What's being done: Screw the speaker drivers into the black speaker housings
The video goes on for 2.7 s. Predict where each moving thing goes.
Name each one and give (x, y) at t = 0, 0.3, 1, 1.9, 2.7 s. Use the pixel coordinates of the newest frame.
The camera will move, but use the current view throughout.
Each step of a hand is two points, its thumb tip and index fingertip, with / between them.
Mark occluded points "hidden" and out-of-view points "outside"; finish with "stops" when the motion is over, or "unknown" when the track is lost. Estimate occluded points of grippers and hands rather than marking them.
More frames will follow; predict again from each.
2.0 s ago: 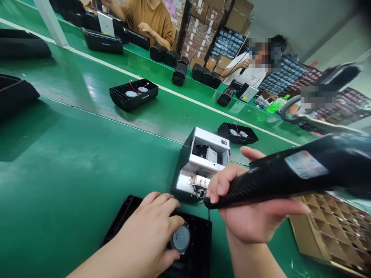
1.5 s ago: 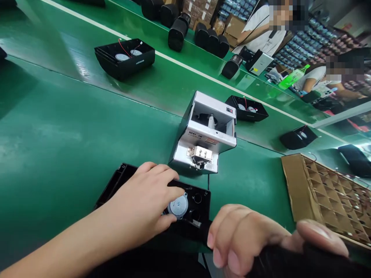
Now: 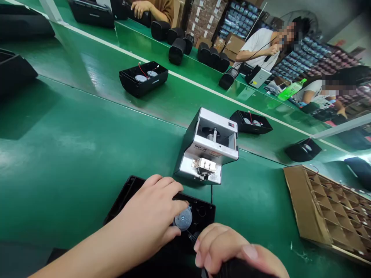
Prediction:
black electric screwdriver: (243, 269) (325, 225) (262, 191) (220, 179) (231, 162)
left hand: (179, 230)/(185, 212) (179, 229)/(189, 205) (138, 237)/(139, 177) (138, 241)/(142, 177) (139, 235)/(143, 176)

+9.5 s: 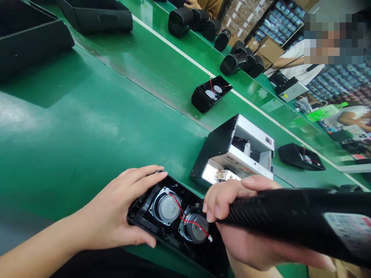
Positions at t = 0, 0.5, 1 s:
black electric screwdriver: (296, 219) (311, 230) outside

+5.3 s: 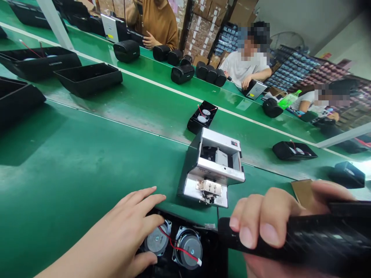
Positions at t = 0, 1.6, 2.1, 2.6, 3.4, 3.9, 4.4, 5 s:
black electric screwdriver: (307, 238) hidden (226, 241) (259, 224) (339, 180) outside outside outside
left hand: (146, 249)/(163, 227) (152, 252)/(164, 234) (151, 240)/(163, 235) (144, 252)/(163, 230) (145, 249)/(161, 230) (146, 250)/(164, 229) (155, 252)/(162, 231) (158, 256)/(160, 235)

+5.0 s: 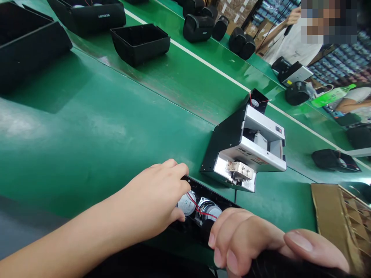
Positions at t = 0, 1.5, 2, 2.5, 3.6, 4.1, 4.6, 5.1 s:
black electric screwdriver: (272, 263) hidden hidden hidden (298, 198) hidden hidden hidden
black speaker housing with two drivers: (196, 208) (200, 209) (196, 208) (201, 217) (197, 219) (177, 200) (200, 209) (199, 212)
left hand: (179, 216)/(182, 200) (178, 227)/(180, 199) (163, 213)/(185, 168) (164, 234)/(176, 170) (180, 259)/(186, 172) (180, 208)/(182, 180) (177, 208)/(178, 171) (170, 231)/(178, 170)

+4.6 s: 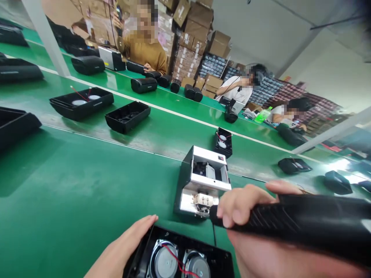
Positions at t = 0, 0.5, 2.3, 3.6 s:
black electric screwdriver: (304, 219) (286, 195) outside outside
black speaker housing with two drivers: (180, 262) (179, 267) (168, 276) (158, 276)
left hand: (154, 272)/(153, 221) outside/(152, 221) outside/(159, 221) outside/(163, 219)
right hand: outside/(262, 188) (321, 230)/(242, 179) (195, 266)/outside (165, 260)/outside

